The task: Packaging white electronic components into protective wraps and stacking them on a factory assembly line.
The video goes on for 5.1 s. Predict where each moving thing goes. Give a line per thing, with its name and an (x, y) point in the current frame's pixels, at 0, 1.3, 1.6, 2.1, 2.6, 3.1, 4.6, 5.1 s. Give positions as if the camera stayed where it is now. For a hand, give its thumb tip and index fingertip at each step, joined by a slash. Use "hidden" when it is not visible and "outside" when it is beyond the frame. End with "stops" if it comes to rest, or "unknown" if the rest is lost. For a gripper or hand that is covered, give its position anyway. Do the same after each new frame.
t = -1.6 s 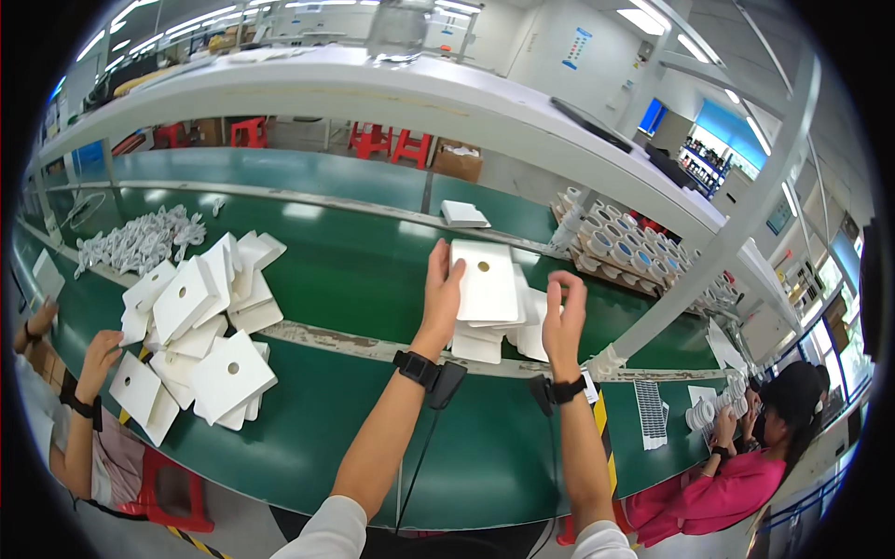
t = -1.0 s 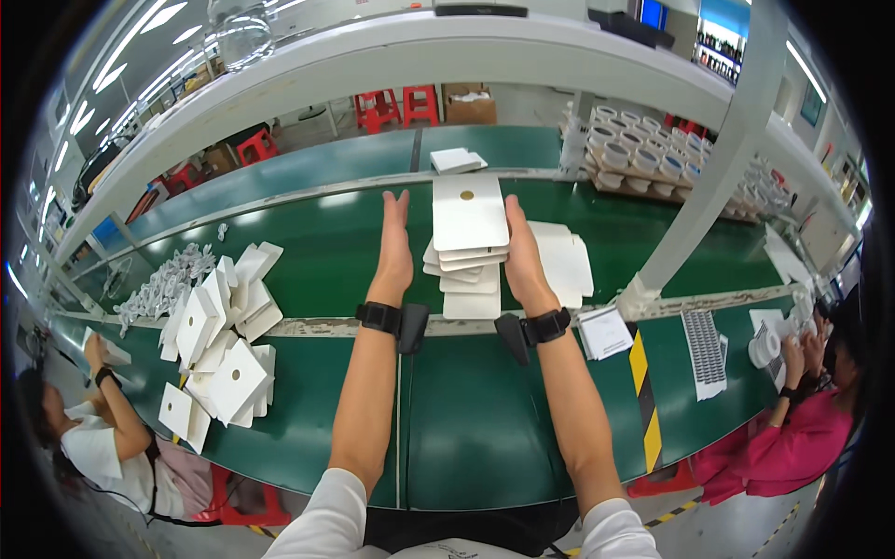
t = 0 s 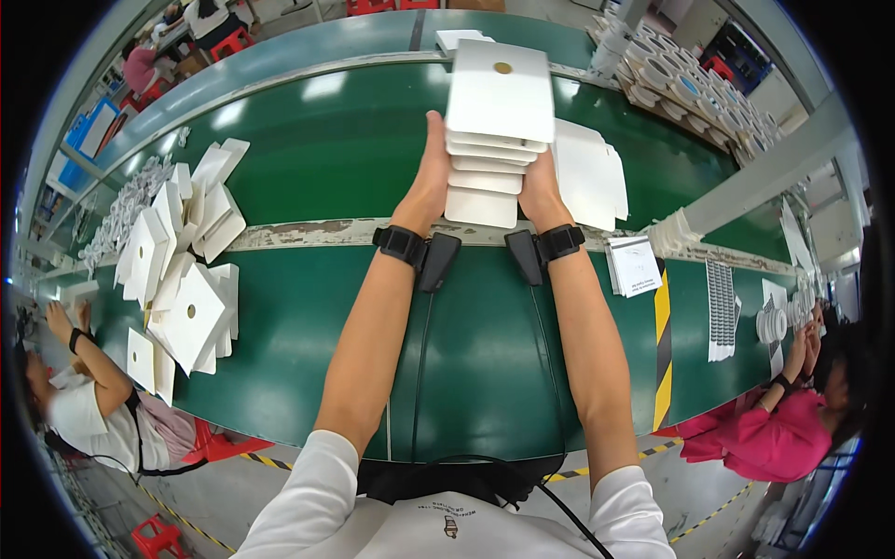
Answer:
stack of white cardboard boxes: (495, 133) (504, 128) (504, 131) (469, 140) (514, 124) (550, 122) (289, 132) (260, 139)
left hand: (429, 108)/(469, 114) (424, 92)/(450, 86) (416, 101)/(448, 99) (431, 102)/(465, 100) (453, 95)/(473, 83) (408, 91)/(428, 84) (328, 182)/(354, 212) (300, 194)/(323, 225)
right hand: (534, 116)/(506, 114) (587, 105)/(557, 94) (533, 132)/(557, 55) (536, 148)/(508, 74) (621, 93)/(592, 86) (606, 126)/(579, 117) (376, 103)/(352, 111) (379, 100)/(375, 104)

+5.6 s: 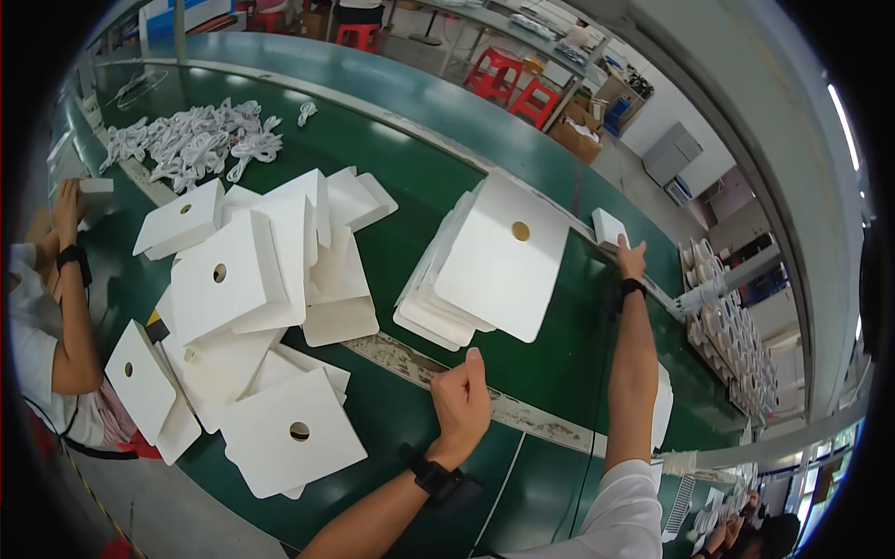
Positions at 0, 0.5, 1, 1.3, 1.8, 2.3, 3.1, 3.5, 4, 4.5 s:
white box with round hole: (610, 231) (600, 265) (549, 352) (549, 352) (549, 352) (549, 352) (549, 352) (549, 352) (557, 332) (574, 183)
left hand: (473, 346)/(468, 384) (475, 326)/(472, 362) (409, 314)/(426, 320) (388, 302)/(414, 293) (382, 304)/(421, 293) (378, 303)/(426, 295) (370, 298)/(416, 292) (418, 331)/(444, 334) (486, 357)/(488, 374) (502, 359)/(502, 378)
right hand: (617, 235)/(641, 239) (609, 285)/(614, 269) (533, 434)/(530, 424) (558, 425)/(553, 418) (560, 423)/(556, 413) (561, 421)/(556, 415) (564, 417)/(556, 412) (567, 411)/(568, 389) (562, 360)/(561, 325) (600, 216)/(587, 149)

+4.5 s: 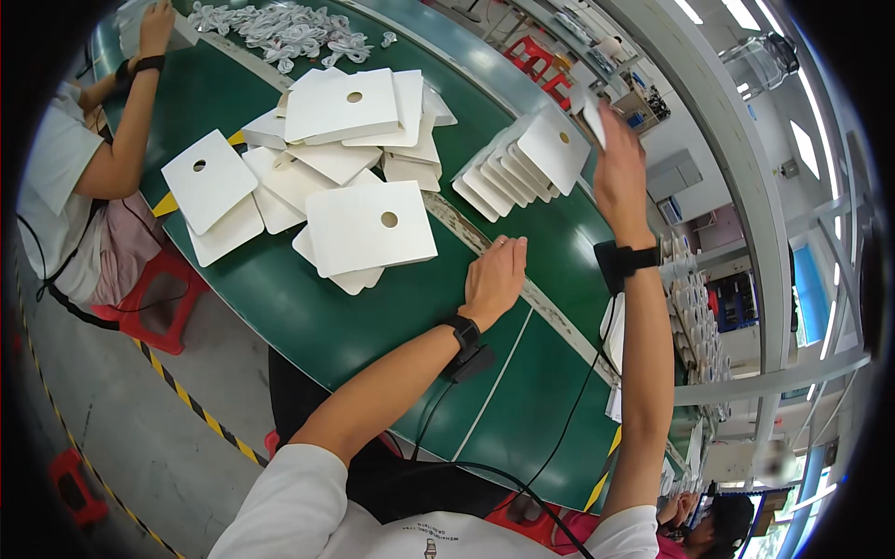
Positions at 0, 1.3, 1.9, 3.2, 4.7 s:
white box with round hole: (593, 123) (571, 125) stops
white foldable cardboard box: (613, 330) (613, 330) (640, 343) (582, 385) (575, 366)
left hand: (521, 241)/(514, 263) (521, 240)/(515, 264) (557, 298)/(561, 311) (593, 397)/(592, 366) (575, 353)/(575, 330)
right hand: (605, 149)/(605, 105) (604, 352)/(624, 330) (613, 365)/(627, 344) (593, 391)/(596, 371) (598, 370)/(614, 352)

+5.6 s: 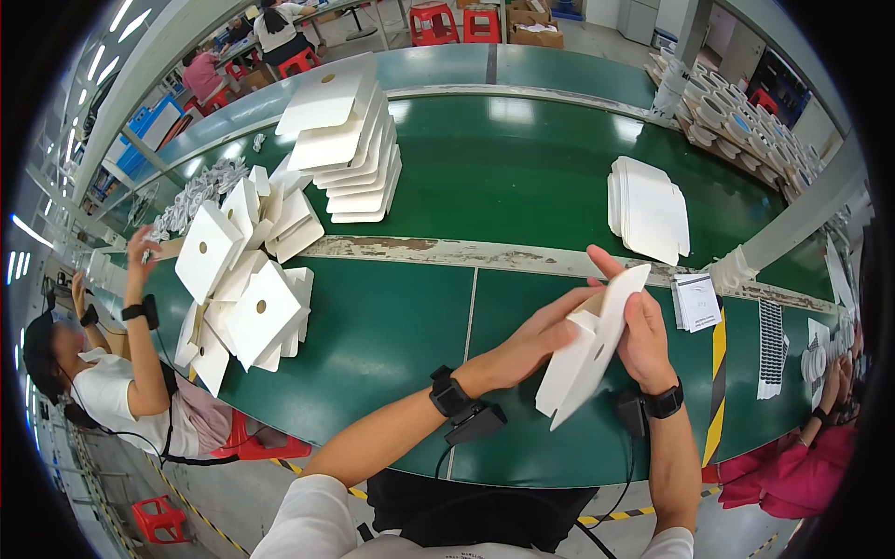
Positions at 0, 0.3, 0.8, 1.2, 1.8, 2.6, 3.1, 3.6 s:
white foldable cardboard box: (593, 345) (599, 301) (564, 320) (561, 320) (538, 328) (598, 335) (604, 329) (602, 327)
left hand: (580, 323)/(600, 282) (591, 349)/(579, 240) (590, 352)/(584, 258) (582, 350)/(580, 260) (587, 353)/(583, 271) (572, 319)/(577, 288) (576, 317)/(579, 277) (577, 316)/(581, 277)
right hand: (640, 284)/(601, 266) (646, 280)/(599, 249) (590, 300)/(583, 260) (585, 300)/(575, 260) (575, 313)/(582, 264) (695, 286)/(711, 269) (690, 305)/(713, 279) (694, 308)/(717, 280)

